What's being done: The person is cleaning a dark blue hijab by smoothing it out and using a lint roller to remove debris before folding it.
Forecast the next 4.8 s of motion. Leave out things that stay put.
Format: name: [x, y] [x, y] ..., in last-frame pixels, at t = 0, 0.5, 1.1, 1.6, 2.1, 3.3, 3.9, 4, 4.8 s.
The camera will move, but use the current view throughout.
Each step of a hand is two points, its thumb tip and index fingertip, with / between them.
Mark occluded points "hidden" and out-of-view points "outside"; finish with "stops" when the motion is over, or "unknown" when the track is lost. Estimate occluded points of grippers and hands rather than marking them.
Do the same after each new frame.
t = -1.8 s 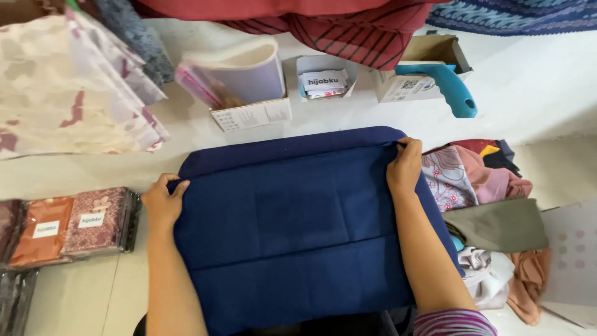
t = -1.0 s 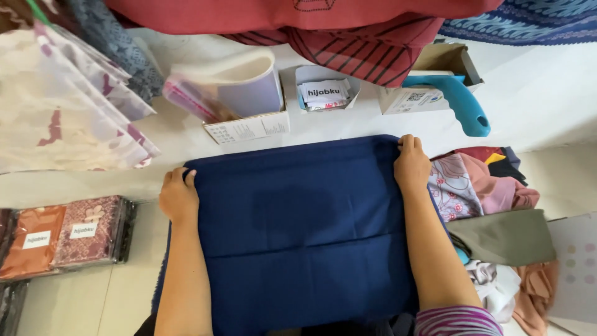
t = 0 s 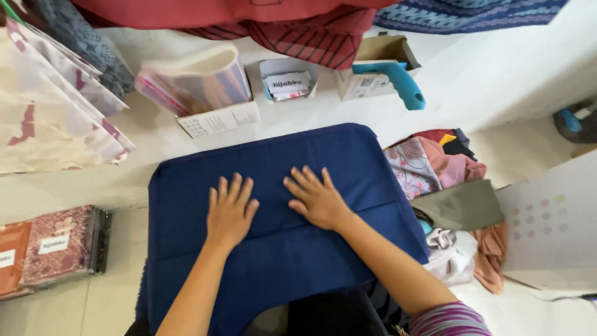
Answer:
dark blue hijab: [278, 224] [278, 233] [288, 270] [278, 235] [278, 233] [282, 262] [275, 222] stops
left hand: [256, 202]/[250, 180] [192, 246]/[191, 232] outside [211, 264]/[202, 244] [259, 244]/[249, 222] outside/[138, 334] [215, 333]/[209, 317] outside/[208, 329] [193, 307]/[189, 306]
right hand: [289, 204]/[285, 179] [373, 208]/[371, 187] [418, 276]/[408, 268] [359, 239]/[360, 221] [290, 242]/[288, 217] [461, 286]/[453, 267] [390, 275]/[393, 251] [397, 279]/[397, 273] [387, 238]/[387, 236]

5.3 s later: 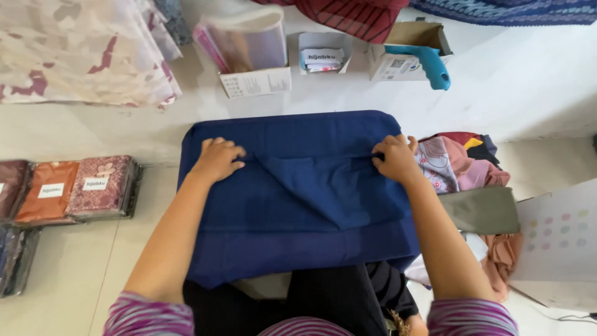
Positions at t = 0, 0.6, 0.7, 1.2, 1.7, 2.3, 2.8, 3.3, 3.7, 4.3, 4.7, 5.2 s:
dark blue hijab: [297, 175] [300, 205] [299, 206] [298, 210] [296, 201] [290, 205] [296, 202] [294, 199] [292, 199] [294, 198] [290, 201] [289, 198]
left hand: [241, 164]/[242, 157] [207, 290]/[207, 294] [206, 301]/[203, 306] [206, 323]/[217, 312] [262, 216]/[262, 209] [174, 251]/[158, 239] [222, 200]/[213, 183] [252, 177]/[244, 160] [251, 174]/[245, 158] [251, 176]/[244, 160] [254, 178]/[246, 160] [232, 149]/[217, 135]
right hand: [375, 161]/[375, 154] [441, 282]/[433, 278] [439, 288]/[438, 285] [440, 304]/[449, 306] [321, 218]/[317, 205] [408, 227]/[431, 213] [373, 183]/[381, 164] [295, 169]/[293, 150] [337, 154]/[340, 137] [335, 153]/[337, 144] [450, 168]/[456, 157] [354, 136]/[356, 118]

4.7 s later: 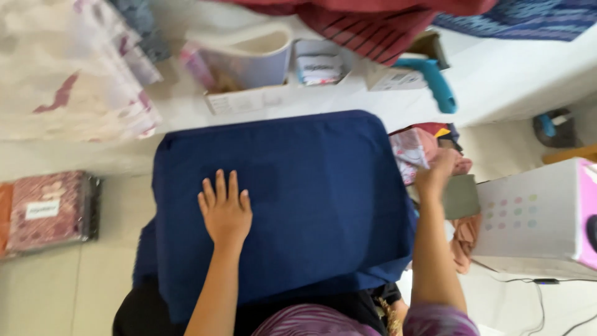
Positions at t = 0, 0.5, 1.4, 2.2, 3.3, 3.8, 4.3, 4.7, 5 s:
dark blue hijab: [282, 210] [278, 205] [294, 209] [285, 200] [284, 204] stops
teal-handled lint roller: [429, 73] [429, 73] [446, 54] [215, 189] [267, 145] [336, 131] [372, 132] [327, 156] [242, 191]
left hand: [244, 192]/[233, 174] [213, 159]/[194, 144] [176, 166]/[154, 156] [174, 219]/[166, 203] [197, 154]/[187, 139] stops
right hand: [429, 164]/[436, 154] [343, 138]/[344, 120] [455, 74]/[456, 57] [223, 172]/[237, 179] [284, 137]/[291, 142] [355, 122]/[361, 128] [395, 130]/[398, 131] [345, 149]/[347, 146] [260, 180]/[266, 182]

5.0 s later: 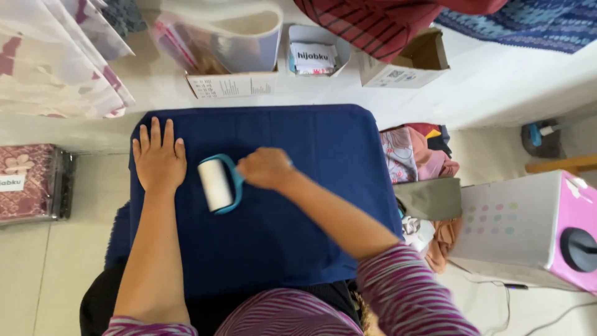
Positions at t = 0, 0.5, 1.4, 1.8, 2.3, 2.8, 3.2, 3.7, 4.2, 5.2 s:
dark blue hijab: [263, 198] [265, 201] [260, 198] [259, 199] [262, 199] [261, 209] [268, 212] [266, 209] [266, 206] [263, 199]
teal-handled lint roller: [223, 182] [405, 170] [367, 188] [292, 210] [303, 213] [409, 179] [437, 58] [430, 80] stops
left hand: [178, 141]/[168, 122] [169, 136]/[157, 117] [172, 199]/[169, 176] [173, 200]/[168, 177] [172, 201]/[167, 176] [175, 200]/[168, 177] [173, 200]/[167, 177] [174, 202]/[168, 178] [187, 135]/[186, 120] [170, 126]/[169, 125]
right hand: [243, 172]/[249, 174] [428, 163]/[433, 172] [390, 187]/[397, 190] [311, 201]/[322, 202] [322, 206]/[329, 209] [437, 179]/[434, 203] [452, 79]/[444, 92] [505, 76]/[486, 75] [356, 129]/[356, 110] [356, 129]/[356, 120]

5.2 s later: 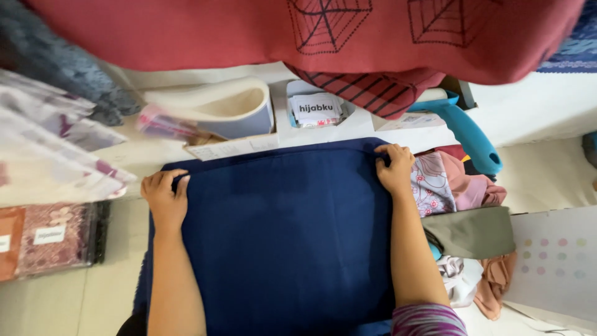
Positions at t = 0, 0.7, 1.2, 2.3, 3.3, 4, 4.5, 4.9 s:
dark blue hijab: [280, 243] [289, 311] [295, 322] [302, 304] outside outside [280, 271] [279, 253]
left hand: [187, 174]/[186, 174] [140, 309]/[139, 309] outside [170, 275]/[168, 262] outside outside [112, 220]/[112, 222] [158, 197]/[149, 201]
right hand: [378, 162]/[376, 152] [462, 250]/[456, 249] [449, 322]/[445, 329] [405, 237]/[404, 230] [526, 307]/[516, 311] outside [422, 169]/[422, 174] [375, 160]/[383, 162]

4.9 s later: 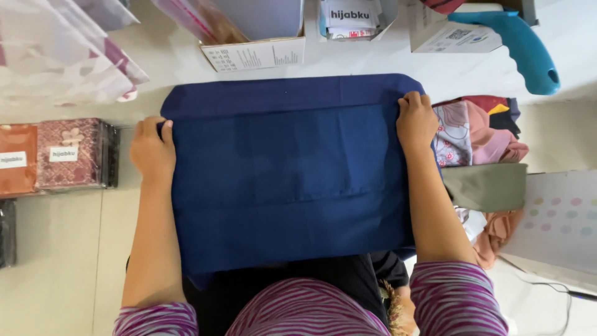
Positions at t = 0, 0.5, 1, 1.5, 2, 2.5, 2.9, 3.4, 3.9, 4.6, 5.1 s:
left hand: [169, 120]/[160, 123] [253, 144]/[247, 122] [215, 198]/[209, 182] [201, 211]/[199, 202] [190, 181]/[191, 176] [161, 119]/[154, 115] [162, 156]/[164, 149] [161, 182]/[161, 181] [164, 194]/[169, 192] [204, 146]/[185, 123] [265, 163]/[253, 136]
right hand: [400, 99]/[409, 101] [314, 140]/[318, 116] [404, 179]/[411, 150] [405, 179]/[397, 174] [400, 165]/[398, 162] [425, 102]/[420, 101] [428, 134]/[415, 128] [426, 162]/[416, 160] [430, 168]/[417, 167] [361, 120]/[368, 99] [315, 154]/[321, 127]

